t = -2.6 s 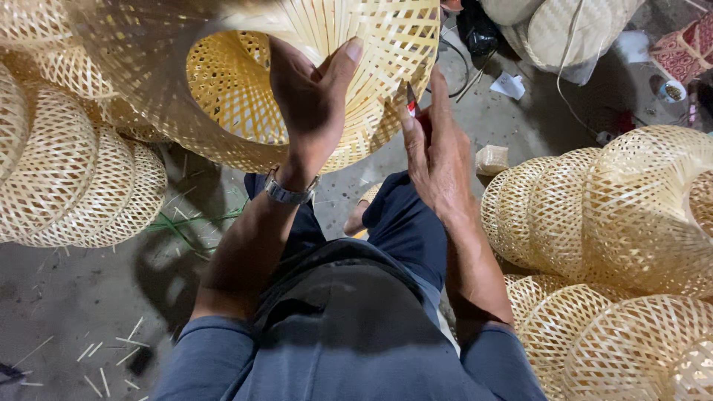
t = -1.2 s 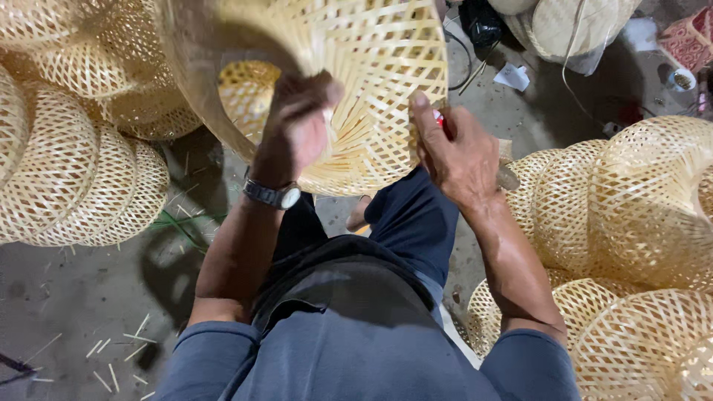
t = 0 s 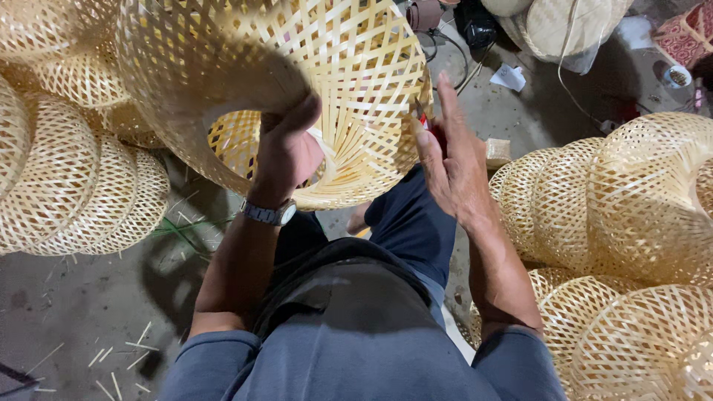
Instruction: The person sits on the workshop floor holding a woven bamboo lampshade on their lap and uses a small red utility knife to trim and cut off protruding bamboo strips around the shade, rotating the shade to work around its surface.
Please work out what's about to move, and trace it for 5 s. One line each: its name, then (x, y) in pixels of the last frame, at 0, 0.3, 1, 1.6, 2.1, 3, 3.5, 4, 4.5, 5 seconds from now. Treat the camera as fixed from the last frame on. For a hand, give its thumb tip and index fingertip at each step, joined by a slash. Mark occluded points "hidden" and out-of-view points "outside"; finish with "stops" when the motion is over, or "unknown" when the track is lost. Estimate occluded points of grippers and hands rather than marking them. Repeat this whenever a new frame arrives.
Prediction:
woven bamboo lampshade: (273, 89) (272, 91) (243, 80) (262, 87) (258, 100) (275, 125) (267, 127) (261, 130) (260, 127) (270, 129)
small red utility knife: (427, 125) (421, 122) (423, 118) (447, 112) (464, 108) (428, 145) stops
left hand: (312, 105)/(306, 72) (313, 108)/(305, 78) (322, 123)/(316, 88) (321, 110)/(317, 77) (313, 96)/(314, 68) (290, 155)/(296, 154) (308, 114)/(301, 119) (296, 101)/(291, 104) (299, 102)/(295, 100) (300, 116)/(298, 111)
right hand: (423, 130)/(450, 75) (419, 134)/(449, 76) (417, 130)/(440, 65) (410, 121)/(411, 86) (450, 102)/(451, 72) (394, 166)/(400, 115) (392, 171)/(395, 122) (389, 179)/(397, 115) (391, 179)/(394, 118) (391, 172)/(393, 121)

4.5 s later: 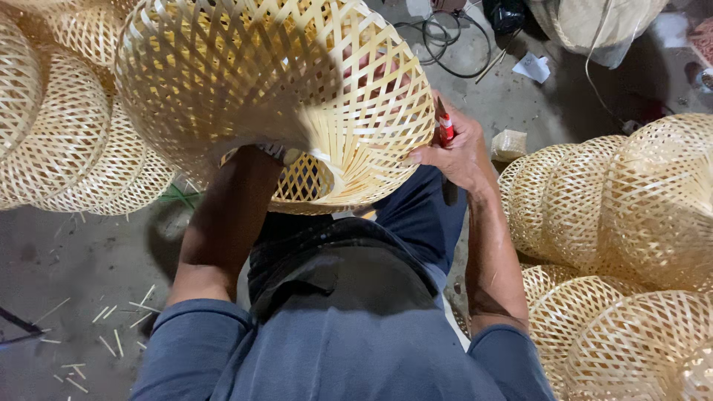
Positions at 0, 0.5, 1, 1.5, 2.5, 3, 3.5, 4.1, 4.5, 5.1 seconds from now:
woven bamboo lampshade: (275, 95) (284, 98) (301, 98) (305, 94) (332, 63) (319, 75) (319, 48) (308, 49) (307, 8) outside
small red utility knife: (446, 129) (446, 128) (446, 123) (448, 116) (460, 148) (437, 159) (438, 163) (423, 146) (414, 185) (406, 132)
left hand: (316, 71)/(313, 69) (316, 87)/(314, 82) (308, 121)/(312, 132) (289, 99)/(283, 103) (346, 80)/(339, 46) (366, 92)/(365, 76) (388, 82)/(388, 51) (337, 17)/(329, 24) (370, 24)/outside (379, 70)/(365, 51)
right hand: (407, 157)/(415, 94) (408, 151)/(413, 97) (407, 142)/(416, 96) (412, 135)/(421, 93) (420, 140)/(458, 97) (406, 154)/(431, 123) (416, 155)/(432, 125) (401, 141)/(405, 122) (416, 160)/(406, 158) (420, 105)/(387, 115)

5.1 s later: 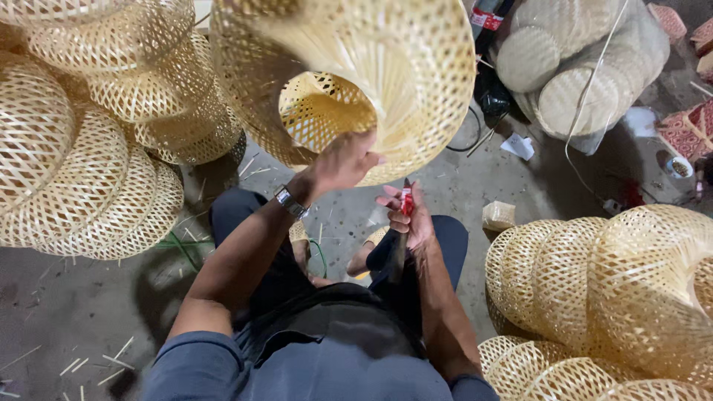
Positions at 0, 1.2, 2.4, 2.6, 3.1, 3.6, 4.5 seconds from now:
woven bamboo lampshade: (343, 76) (371, 114) (393, 159) (381, 162) (358, 135) (363, 121) (281, 156)
small red utility knife: (405, 207) (449, 186) (464, 190) (462, 193) (454, 196) (445, 193) (422, 213)
left hand: (385, 156)/(373, 139) (262, 135)/(282, 115) (271, 132)/(300, 122) (285, 150)/(283, 125) (242, 138)/(276, 124) (240, 149)/(263, 136) (253, 167)/(252, 174)
right hand: (419, 184)/(388, 191) (441, 182)/(443, 169) (454, 184)/(459, 173) (449, 189)/(457, 172) (436, 196)/(456, 172) (434, 184)/(437, 182) (410, 203)/(411, 207)

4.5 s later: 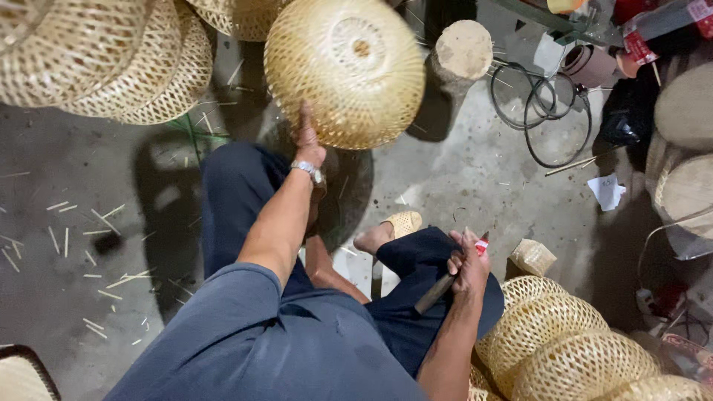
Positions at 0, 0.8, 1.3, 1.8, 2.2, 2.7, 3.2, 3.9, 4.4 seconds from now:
woven bamboo lampshade: (345, 72) (354, 61) (369, 48) (370, 52) (372, 39) stops
small red utility knife: (475, 252) (464, 241) (458, 247) (453, 246) (430, 244) (460, 307) outside outside outside
woven bamboo lampshade: (657, 390) (657, 390) (657, 390) (657, 390) (657, 390) (657, 390) outside outside (563, 236)
left hand: (305, 95)/(301, 91) (328, 79)/(323, 84) (354, 69)/(356, 70) (359, 75)/(339, 92) (389, 137)/(380, 137) (397, 255)/(396, 242) (390, 269)/(386, 253) (373, 243)/(370, 232) (447, 313)/(488, 243)
right hand: (468, 234)/(466, 234) (450, 229)/(448, 225) (441, 237)/(444, 229) (436, 234)/(442, 226) (441, 220)/(436, 211) (481, 285)/(456, 270) outside outside outside

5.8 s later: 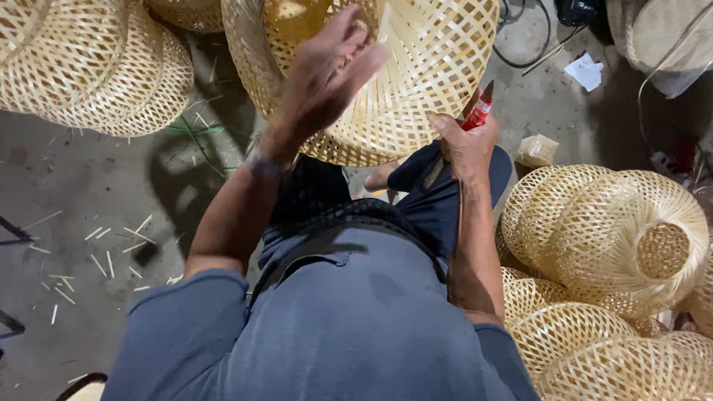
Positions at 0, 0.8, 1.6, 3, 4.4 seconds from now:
small red utility knife: (477, 115) (437, 110) (516, 165) (442, 91) (457, 91)
woven bamboo lampshade: (359, 61) (346, 59) (351, 59) (356, 35) (368, 37)
left hand: (376, 59)/(363, 29) (429, 16)/(408, 24) (431, 16)/(409, 20) (442, 1)/(402, 12) (446, 15)/outside
right hand: (434, 118)/(457, 80) (424, 117)/(449, 65) (417, 109)/(418, 67) (424, 104)/(462, 29) (438, 101)/(483, 30)

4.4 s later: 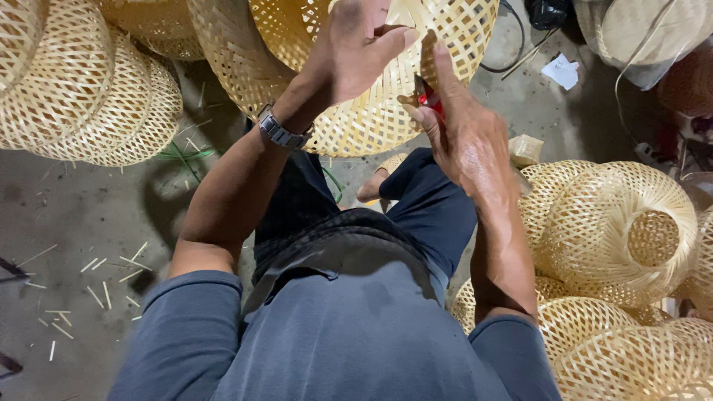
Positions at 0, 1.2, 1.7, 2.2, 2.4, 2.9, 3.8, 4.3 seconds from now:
small red utility knife: (428, 100) (422, 106) (419, 191) (486, 137) (472, 171) (480, 97) (426, 123) (455, 94)
woven bamboo lampshade: (341, 56) (311, 35) (313, 42) (338, 37) (348, 34) (354, 37) (334, 34) (325, 33)
left hand: (412, 31)/(405, 16) outside outside/(385, 11) outside outside outside outside/(361, 7) outside/(345, 2)
right hand: (412, 111)/(445, 43) (421, 97)/(476, 50) (432, 86)/(460, 47) (519, 97)/(534, 73) (509, 96)/(535, 68) (468, 105)/(507, 50) (396, 135)/(393, 103) (438, 101)/(494, 33)

